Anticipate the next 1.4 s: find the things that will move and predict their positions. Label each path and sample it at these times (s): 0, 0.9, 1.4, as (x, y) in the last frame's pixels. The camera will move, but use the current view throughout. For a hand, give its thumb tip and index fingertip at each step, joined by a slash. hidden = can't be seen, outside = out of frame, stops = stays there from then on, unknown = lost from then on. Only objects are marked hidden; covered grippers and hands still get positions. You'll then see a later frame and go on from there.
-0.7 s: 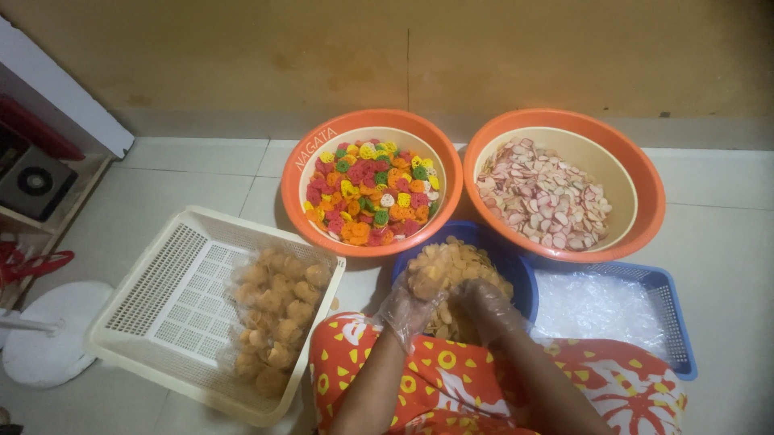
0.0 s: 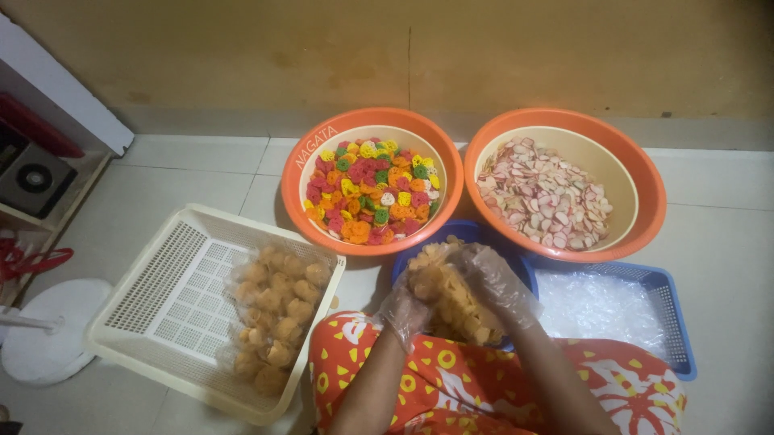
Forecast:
left hand: (416, 256)/(424, 260) (401, 262)/(435, 256) (418, 293)/(441, 257)
right hand: (447, 262)/(449, 259) (455, 261)/(446, 270) (459, 265)/(453, 274)

